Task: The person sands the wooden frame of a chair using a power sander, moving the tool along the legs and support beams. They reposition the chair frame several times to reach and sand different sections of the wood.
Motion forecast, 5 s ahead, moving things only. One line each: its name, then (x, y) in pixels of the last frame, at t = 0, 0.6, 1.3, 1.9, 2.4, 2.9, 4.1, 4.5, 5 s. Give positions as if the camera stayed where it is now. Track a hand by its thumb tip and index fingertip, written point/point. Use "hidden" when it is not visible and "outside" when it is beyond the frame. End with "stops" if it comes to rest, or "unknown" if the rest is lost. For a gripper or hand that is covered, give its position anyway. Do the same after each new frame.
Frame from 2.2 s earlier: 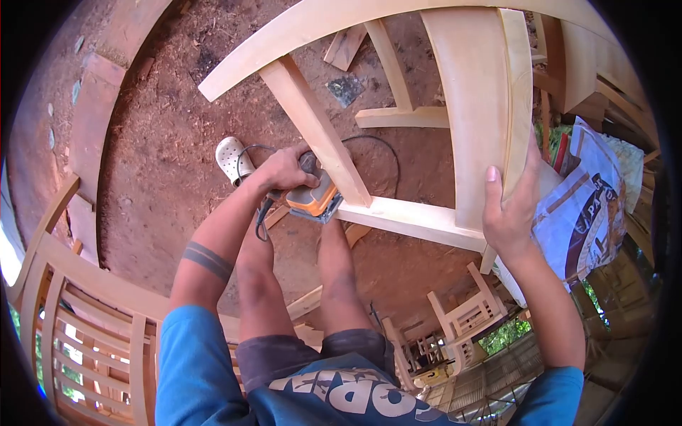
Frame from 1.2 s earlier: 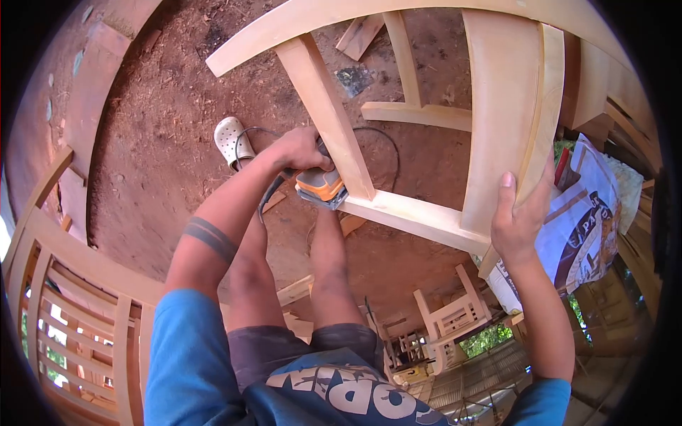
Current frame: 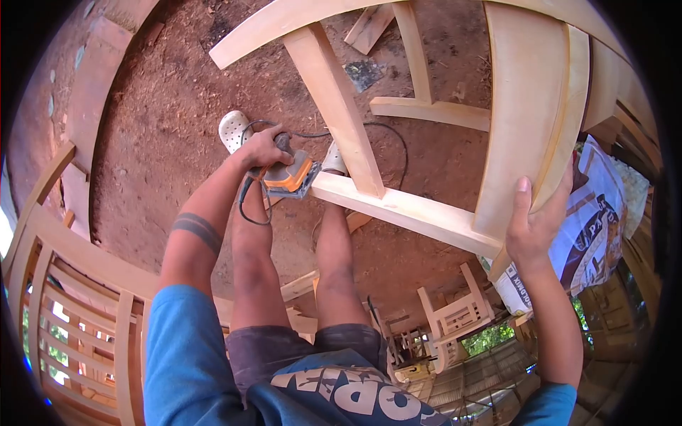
orange and gray power sander: (290, 170) (325, 179) (319, 197) (336, 188) (346, 212) (347, 212) (335, 199) (291, 119) (337, 180)
wooden chair frame: (520, 119) (514, 121) (516, 132) (511, 139) (514, 148) (515, 151) (514, 143) (515, 141) (517, 138)
left hand: (290, 162)/(288, 136) (332, 168)/(330, 140) (319, 190)/(318, 151) (337, 209)/(296, 186) (353, 225)/(320, 210) (352, 221)/(317, 208) (339, 208)/(300, 194) (292, 126)/(238, 105) (342, 191)/(300, 173)
right hand: (527, 180)/(566, 144) (529, 177)/(566, 139) (531, 179)/(567, 138) (524, 171)/(567, 137) (523, 170)/(567, 137) (520, 173)/(566, 136) stops

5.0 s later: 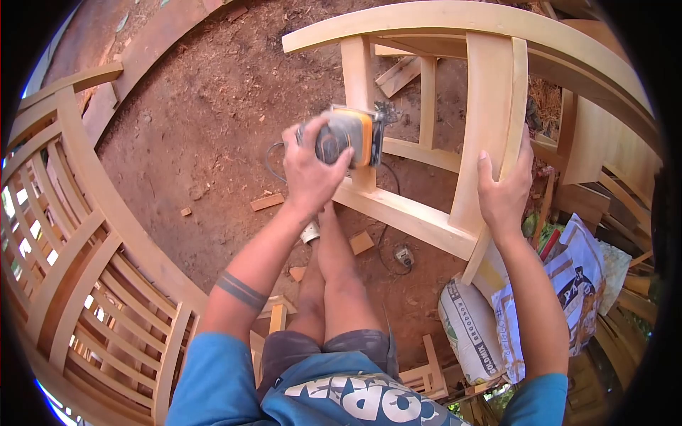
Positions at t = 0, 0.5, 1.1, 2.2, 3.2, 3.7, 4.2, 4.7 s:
orange and gray power sander: (347, 138) (333, 150) (334, 146) (337, 173) (338, 174) (361, 131) (363, 179) (377, 105)
left hand: (347, 153)/(324, 120) (332, 163)/(307, 134) (333, 160)/(308, 127) (338, 187)/(315, 158) (340, 187)/(317, 159) (353, 161)/(385, 144) (358, 214)/(395, 208) (364, 115)/(397, 108)

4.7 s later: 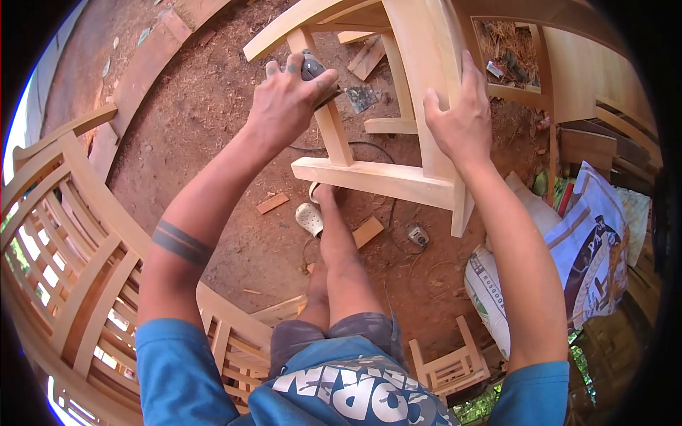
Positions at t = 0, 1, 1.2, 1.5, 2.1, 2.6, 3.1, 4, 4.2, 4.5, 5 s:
orange and gray power sander: (314, 79) (311, 83) (299, 60) (296, 53) (314, 80) (307, 51) (313, 118) (275, 60) (272, 63) stops
left hand: (306, 91)/(333, 76) (301, 104)/(323, 90) (296, 73)/(312, 56) (287, 63)/(311, 43) (344, 97)/(367, 90) (303, 57)/(327, 37) (303, 145)/(316, 133) (273, 61)/(239, 48) (270, 64)/(239, 49) (267, 62)/(238, 47) (262, 59)/(235, 44)

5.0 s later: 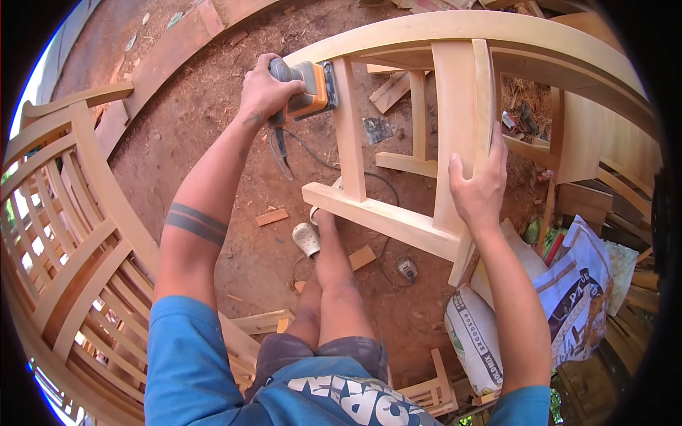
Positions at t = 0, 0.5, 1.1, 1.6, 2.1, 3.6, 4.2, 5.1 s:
orange and gray power sander: (305, 88) (310, 85) (312, 85) (314, 83) (318, 80) (328, 159) (329, 177) (318, 99)
left hand: (301, 83)/(276, 59) (307, 81)/(283, 57) (307, 78)/(282, 53) (310, 77)/(285, 48) (315, 78)/(290, 51) (328, 171)/(304, 142) (328, 189)/(304, 161) (318, 110)/(293, 80)

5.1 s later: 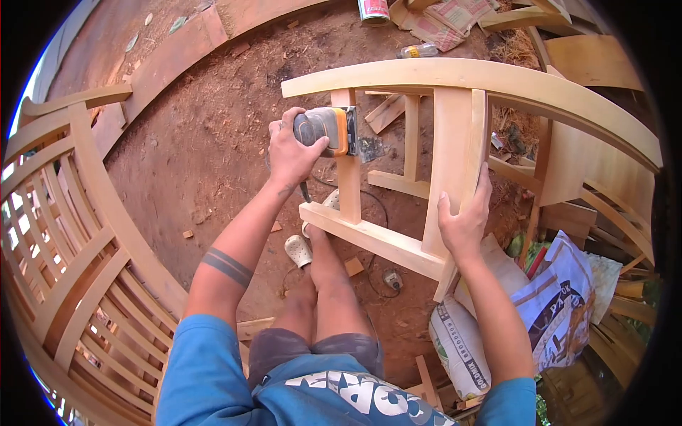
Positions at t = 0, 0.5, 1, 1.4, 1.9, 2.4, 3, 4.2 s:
orange and gray power sander: (324, 131) (323, 113) (328, 108) (327, 109) (332, 174) (335, 204) (329, 174) (306, 124)
wooden chair frame: (451, 164) (451, 168) (450, 176) (448, 175) (447, 172) (444, 169) (447, 172) (465, 176)
left hand: (323, 141)/(302, 111) (322, 124)/(299, 94) (326, 123)/(303, 91) (325, 123)/(301, 93) (328, 192)/(308, 161) (333, 223)/(314, 195) (328, 188)/(306, 160) (302, 134)/(281, 112)
right hand: (447, 195)/(487, 163) (454, 195)/(487, 164) (459, 193)/(487, 166) (460, 192)/(488, 167) (458, 188)/(488, 166) (458, 187)/(488, 167) (467, 188)/(489, 171) (475, 158)/(506, 130)

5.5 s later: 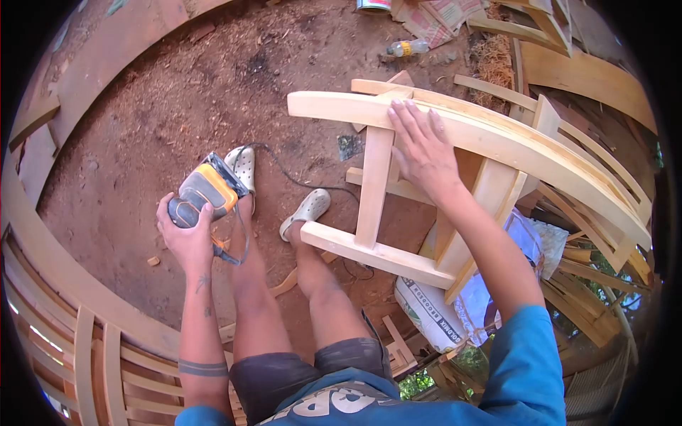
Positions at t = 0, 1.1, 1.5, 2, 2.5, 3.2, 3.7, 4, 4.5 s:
orange and gray power sander: (207, 192) (247, 187) (315, 232) (318, 220) (308, 218) (276, 219) (304, 187) (344, 183) (336, 195)
wooden chair frame: (482, 211) (465, 211) (468, 205) (475, 203) (468, 204) (448, 216) (437, 204) stops
left hand: (207, 205)/(172, 193) (244, 197)/(211, 173) (315, 228)/(315, 196) (326, 216)/(323, 189) (317, 211)/(313, 187) (284, 210)/(270, 190) (302, 204)/(277, 180) (335, 210)/(332, 189) (328, 231)/(360, 212)
right hand: (397, 148)/(394, 109) (384, 312)/(394, 297) (483, 230)/(503, 213) (488, 230)/(497, 213) (487, 229)/(500, 213) (481, 235)/(493, 219) (474, 255)/(491, 245) (365, 241)/(357, 212) (349, 193)/(307, 201)

